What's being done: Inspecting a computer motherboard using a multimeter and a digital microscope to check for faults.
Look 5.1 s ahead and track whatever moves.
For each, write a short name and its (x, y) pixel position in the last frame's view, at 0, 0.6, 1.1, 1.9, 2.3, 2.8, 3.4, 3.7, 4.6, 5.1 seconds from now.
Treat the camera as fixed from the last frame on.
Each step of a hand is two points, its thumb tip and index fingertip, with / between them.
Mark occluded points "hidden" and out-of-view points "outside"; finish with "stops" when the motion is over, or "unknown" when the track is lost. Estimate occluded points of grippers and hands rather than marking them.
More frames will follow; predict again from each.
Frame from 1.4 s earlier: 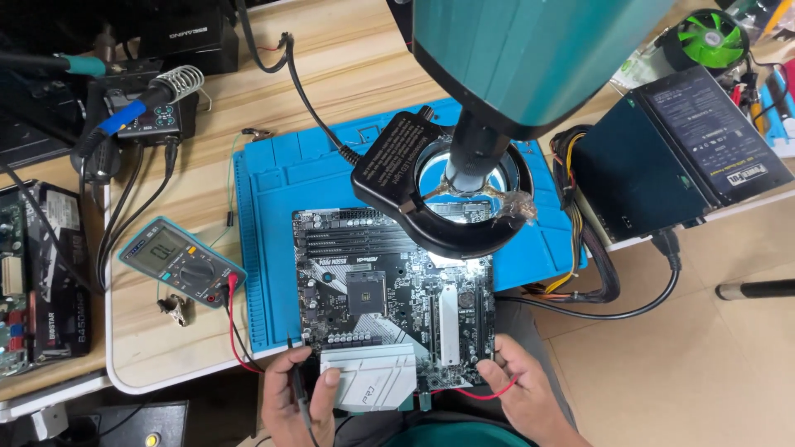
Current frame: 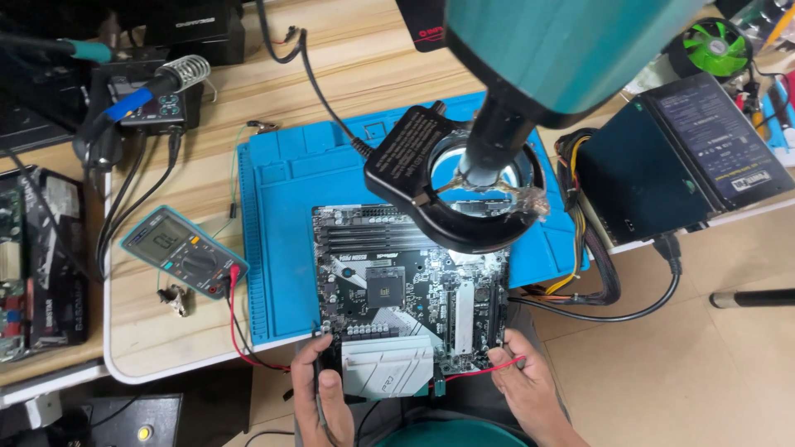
computer motherboard: (410, 298) (412, 297) (393, 308) (403, 276) (398, 278) (405, 276) (396, 286) (386, 286) stops
black multimeter probe: (318, 379) (297, 368) (254, 246) (257, 184) (289, 218) (348, 223) (419, 207) (407, 209) (384, 214) (395, 206)
red multimeter probe: (513, 361) (518, 381) (424, 415) (404, 382) (482, 355) (461, 327) (437, 328) (429, 330) stops
left hand: (327, 372)/(325, 340) (307, 348)/(302, 317) (290, 231)/(304, 222) (286, 155)/(300, 159) (352, 210)/(336, 161) (421, 194)/(380, 118) (488, 182)/(478, 99) (472, 182)/(456, 106) (444, 188)/(415, 122) (450, 188)/(427, 103)
right hand: (494, 350)/(495, 347) (490, 366)/(486, 369) (414, 395)/(397, 421) (388, 367)/(380, 394) (461, 339)/(471, 376) (441, 315)/(472, 360) (413, 323)/(442, 354) (408, 324)/(439, 349) (402, 327)/(421, 350) (406, 326)/(435, 359)

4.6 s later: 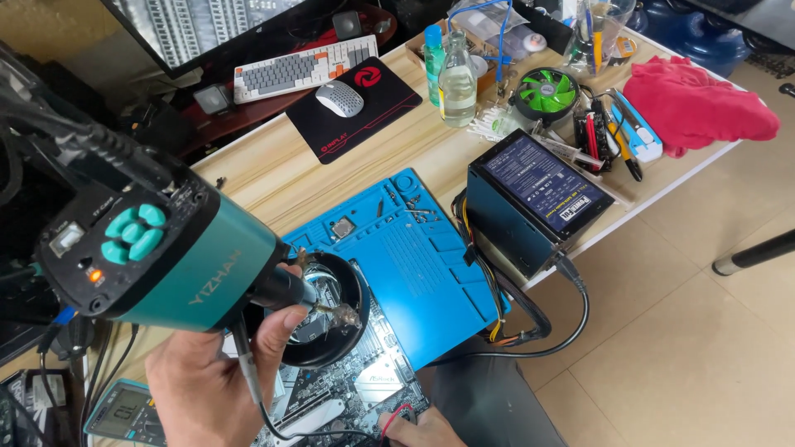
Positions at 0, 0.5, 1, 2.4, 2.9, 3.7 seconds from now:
computer motherboard: (335, 379) (333, 381) (334, 382) (319, 376) stops
black multimeter probe: (244, 354) (252, 344) (253, 343) hidden outside (188, 443)
red multimeter probe: (400, 412) (398, 412) (398, 412) hidden (528, 440) (460, 405)
right hand: (379, 412)/(403, 430) (378, 412)/(411, 438) (378, 412)/(413, 441) (493, 443)/(478, 427) (522, 433)/(504, 413) (453, 412)/(442, 392)

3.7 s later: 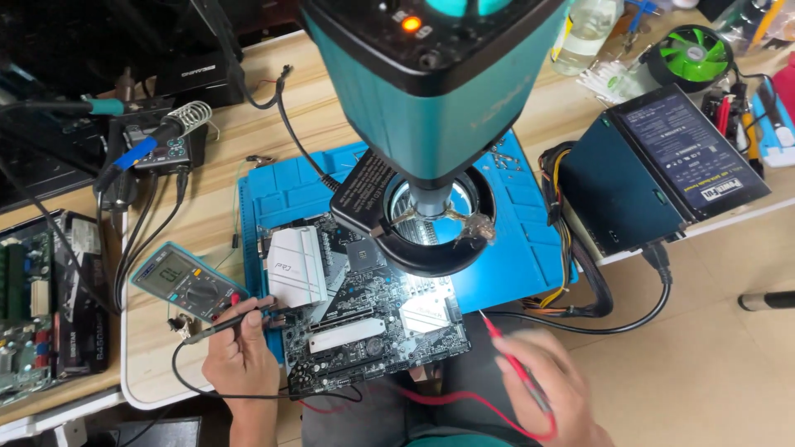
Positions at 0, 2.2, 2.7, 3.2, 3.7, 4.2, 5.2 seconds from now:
red multimeter probe: (513, 360) (452, 288) (455, 288) (450, 286) (459, 280) stops
right hand: (502, 364)/(498, 342) (445, 289)/(442, 270) (445, 290)/(443, 265) (440, 287)/(442, 268) (451, 278)/(447, 268) (452, 281)/(448, 276) (456, 280)/(453, 280)

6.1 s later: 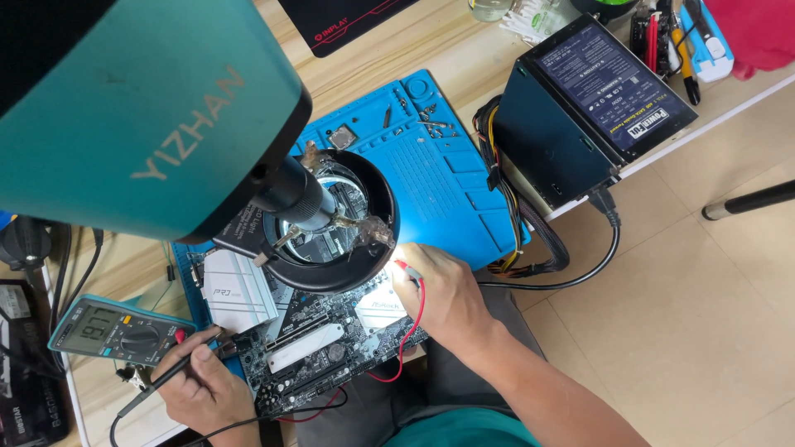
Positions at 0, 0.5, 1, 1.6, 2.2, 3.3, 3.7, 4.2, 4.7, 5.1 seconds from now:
teal digital multimeter: (122, 334) (122, 334) (122, 334) (122, 334) (122, 334) (122, 334) (118, 332) (110, 324) outside (145, 227)
black multimeter probe: (165, 376) (165, 377) (170, 374) (170, 374) (171, 373) outside (106, 372) (84, 379) outside (101, 274)
left hand: (196, 345)/(201, 338) (194, 346)/(209, 335) (196, 348)/(205, 335) (197, 348)/(199, 337) (197, 348)/(196, 339) (122, 415)/(133, 432) (117, 343)/(75, 329) (105, 335)/(93, 334) outside (144, 227)/(142, 210)
right hand: (406, 271)/(404, 271) (408, 272)/(403, 273) (410, 270)/(416, 283) (413, 269)/(415, 281) (413, 271)/(408, 277) (415, 272)/(399, 263) (412, 274)/(404, 268) (404, 266)/(399, 270) (408, 274)/(411, 279) (405, 268)/(404, 271)

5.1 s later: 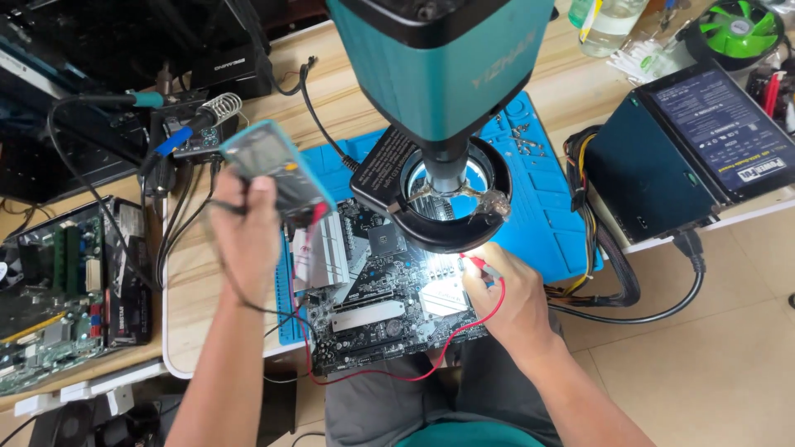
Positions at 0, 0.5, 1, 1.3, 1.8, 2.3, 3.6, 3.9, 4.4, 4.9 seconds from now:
teal digital multimeter: (280, 174) (335, 183) (337, 185) (339, 192) stops
black multimeter probe: (231, 206) (318, 186) (309, 192) (226, 253) (225, 300) (273, 218) (286, 198) (203, 263) (232, 277) (251, 283)
left hand: (271, 176)/(272, 162) (332, 179)/(317, 169) (324, 193)/(312, 184) (244, 226)/(253, 216) (244, 272)/(251, 274) (279, 199)/(277, 181) (302, 189)/(295, 161) (209, 246)/(230, 219) (260, 273)/(263, 269) (266, 283)/(280, 280)

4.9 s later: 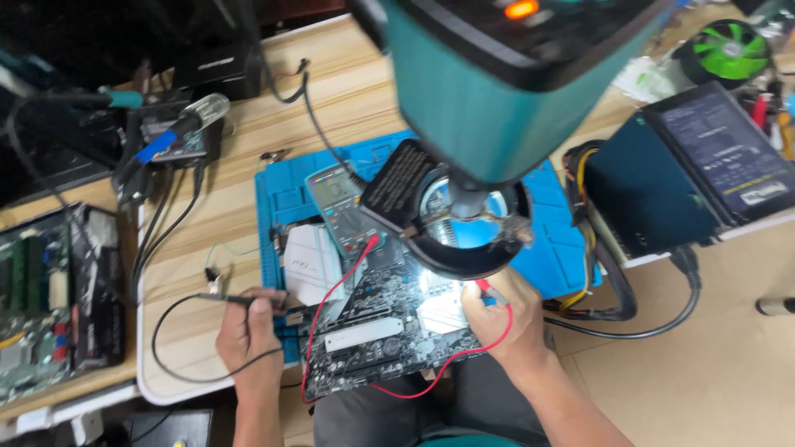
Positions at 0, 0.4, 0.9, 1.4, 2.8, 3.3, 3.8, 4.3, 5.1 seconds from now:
red multimeter probe: (488, 289) (486, 289) (479, 287) (479, 284) (487, 249) (488, 249) (493, 247) hidden hidden
left hand: (259, 299)/(273, 295) (260, 297)/(261, 294) (262, 286)/(277, 297) (261, 287)/(271, 299) (273, 284)/(288, 297) (269, 281)/(284, 295) (266, 291)/(271, 296) (269, 299)/(271, 295) (268, 301)/(268, 297)
right hand: (491, 285)/(478, 285) (479, 279)/(474, 274) (477, 285)/(481, 287) (476, 285)/(478, 283) (489, 261)/(489, 267) (486, 261)/(487, 269) (489, 255)/(494, 268) (488, 261)/(472, 254) (480, 255)/(479, 268)

